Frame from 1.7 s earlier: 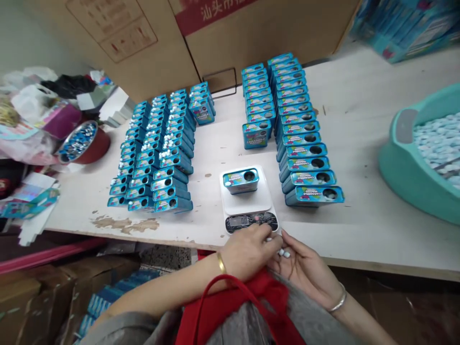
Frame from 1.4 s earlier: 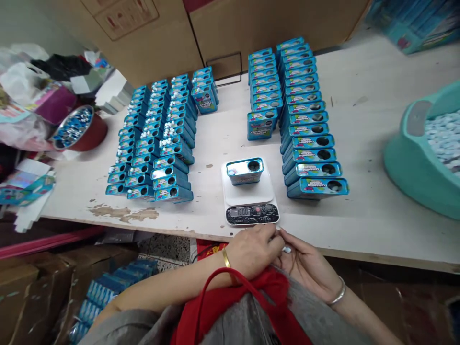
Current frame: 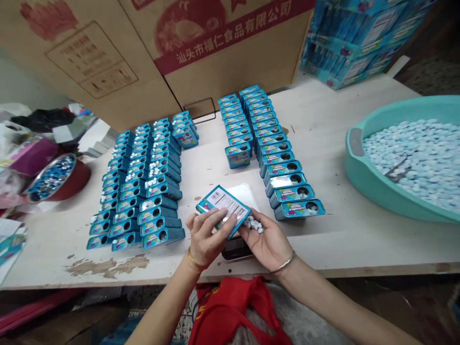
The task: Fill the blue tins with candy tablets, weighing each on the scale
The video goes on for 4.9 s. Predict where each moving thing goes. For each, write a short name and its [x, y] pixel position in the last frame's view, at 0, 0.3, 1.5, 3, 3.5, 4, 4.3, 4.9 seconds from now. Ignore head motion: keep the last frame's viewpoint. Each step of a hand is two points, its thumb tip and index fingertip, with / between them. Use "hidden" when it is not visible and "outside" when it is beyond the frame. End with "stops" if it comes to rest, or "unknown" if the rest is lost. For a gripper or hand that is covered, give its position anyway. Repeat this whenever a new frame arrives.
blue candy tin: [224, 210] [231, 209] [244, 165] stops
blue candy tin: [186, 137] [186, 137] [186, 137] [186, 137] [191, 146] [225, 201] [219, 205] [219, 205]
handful of pale blue candy tablets: [254, 224] [270, 229] [290, 249] hidden [276, 234] [258, 233] [271, 248] [269, 277]
left hand: [225, 225]/[236, 218] [232, 219]/[226, 203] [201, 218]/[203, 212] [207, 144]/[196, 127] [193, 148]/[192, 148] [226, 206]/[222, 200] [237, 240]/[236, 234] [262, 275]/[261, 270]
right hand: [250, 210]/[246, 205] [268, 217]/[262, 211] [286, 237]/[276, 228] unknown

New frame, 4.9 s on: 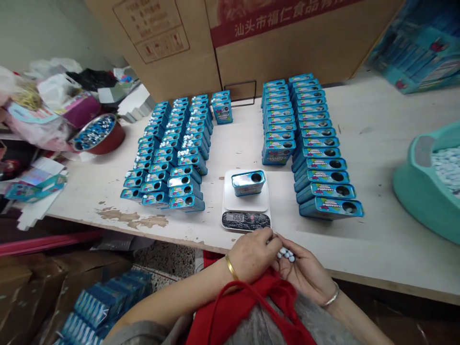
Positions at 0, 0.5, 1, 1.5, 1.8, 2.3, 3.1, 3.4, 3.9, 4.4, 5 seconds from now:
blue candy tin: [248, 182] [246, 182] [249, 179] [253, 189] [248, 187] [246, 189] [231, 192] stops
handful of pale blue candy tablets: [286, 254] [278, 227] [275, 222] [278, 224] [273, 212] [277, 210] [285, 219] [282, 221] [279, 219] [252, 182] [250, 184]
left hand: [278, 251]/[277, 248] [237, 185]/[235, 176] [265, 199]/[262, 186] [250, 194]/[253, 182] [248, 199]/[259, 197] [243, 194]/[245, 181] [212, 200]/[218, 193] [211, 207]/[217, 199] [215, 223]/[208, 209] [206, 223]/[199, 209] [205, 223]/[200, 212]
right hand: [275, 238]/[272, 233] [273, 215]/[264, 209] [276, 207]/[264, 203] [277, 212]/[268, 206] [272, 198]/[265, 191] [276, 199]/[270, 193] [282, 210]/[282, 210] [277, 210]/[279, 210] [273, 208]/[274, 207] [232, 186]/[232, 185] [234, 175]/[237, 180]

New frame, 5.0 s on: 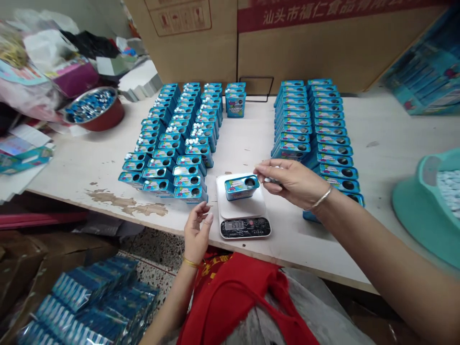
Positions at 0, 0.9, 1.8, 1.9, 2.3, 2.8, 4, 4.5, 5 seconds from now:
blue candy tin: [241, 187] [241, 187] [241, 187] [241, 187] [241, 187] [241, 187] [277, 163] [290, 160] [290, 160]
blue candy tin: [235, 105] [235, 105] [235, 105] [235, 105] [235, 105] [235, 105] [235, 105] [235, 105] [239, 119]
handful of pale blue candy tablets: [272, 179] [267, 171] [289, 216] [287, 217] [293, 227] [293, 228] [291, 226] hidden hidden
left hand: [212, 216]/[206, 203] [210, 215]/[207, 208] [222, 214]/[212, 198] [232, 211]/[218, 188] [234, 189]/[230, 166] [211, 183]/[210, 171] [281, 170]/[284, 154] [253, 110]/[250, 99] [244, 115]/[243, 114]
right hand: [256, 168]/[257, 174] [248, 168]/[246, 167] [281, 199]/[275, 200] [280, 201]/[273, 201] [288, 209]/[276, 211] [285, 209]/[275, 208] [282, 201]/[268, 206] unknown

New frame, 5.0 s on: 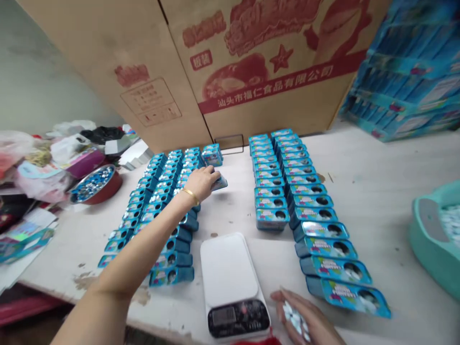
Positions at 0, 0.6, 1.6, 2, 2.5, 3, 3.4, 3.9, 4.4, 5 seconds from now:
blue candy tin: [218, 182] [229, 270] [224, 274] [235, 276] [222, 278] [222, 268] [223, 276] [223, 276] [223, 276] [280, 231]
handful of pale blue candy tablets: hidden outside outside [264, 306] [258, 296] [271, 308] [274, 335] outside outside outside
left hand: [218, 182]/[218, 180] [262, 317]/[256, 289] outside/[271, 335] [232, 285]/[230, 262] [223, 295]/[233, 284] [229, 282]/[218, 261] [236, 327]/[227, 302] outside outside/[259, 316] [280, 243]/[280, 224]

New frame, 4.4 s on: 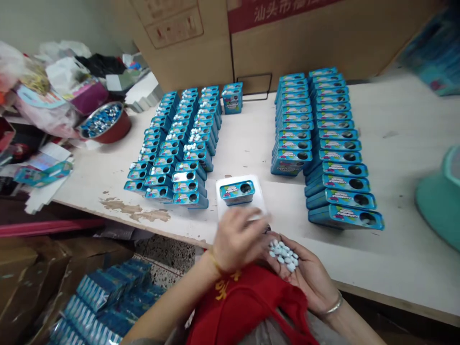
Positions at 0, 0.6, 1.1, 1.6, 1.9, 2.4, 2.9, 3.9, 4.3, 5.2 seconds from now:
blue candy tin: [237, 193] [292, 166] [290, 170] stops
blue candy tin: [232, 102] [232, 102] [228, 94] [238, 136] [245, 188] [241, 191] [241, 191] [245, 201] [240, 199] [239, 200]
handful of pale blue candy tablets: [284, 254] [296, 239] [297, 235] [298, 232] [304, 252] [308, 279] [300, 276] [275, 219] [270, 216] [270, 216]
left hand: [271, 238]/[269, 215] [291, 175]/[296, 159] [234, 97]/[232, 84] [242, 131]/[238, 130] [249, 191]/[247, 183] [299, 275]/[297, 267] [297, 277]/[293, 271] [250, 215]/[261, 212] [240, 214]/[253, 209] [241, 214]/[252, 205]
right hand: [279, 240]/[273, 233] [291, 223]/[284, 221] unknown

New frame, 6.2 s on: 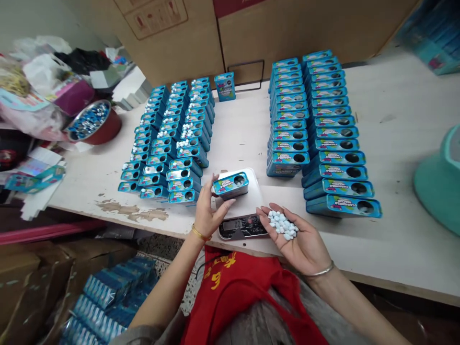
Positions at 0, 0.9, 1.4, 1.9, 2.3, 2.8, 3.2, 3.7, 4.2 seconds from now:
blue candy tin: [231, 185] [232, 188] [232, 188] [246, 198] [241, 197] [232, 190] [229, 185] stops
handful of pale blue candy tablets: [282, 224] [288, 260] [289, 255] [271, 218] [271, 213] [271, 211] [279, 218] [289, 226] [285, 229]
left hand: [231, 201]/[214, 176] [282, 262]/[279, 262] [285, 269]/[283, 257] [242, 206]/[250, 195] [236, 208]/[248, 199] [235, 198]/[228, 184] [235, 199]/[216, 171] [193, 193]/[189, 182] [213, 196]/[206, 182]
right hand: [281, 213]/[273, 204] [278, 244]/[269, 233] [281, 241]/[272, 231] [270, 202]/[265, 195] [269, 197]/[266, 191] [271, 199]/[265, 193] [279, 206]/[272, 197] [289, 214]/[280, 206] [285, 218]/[275, 209]

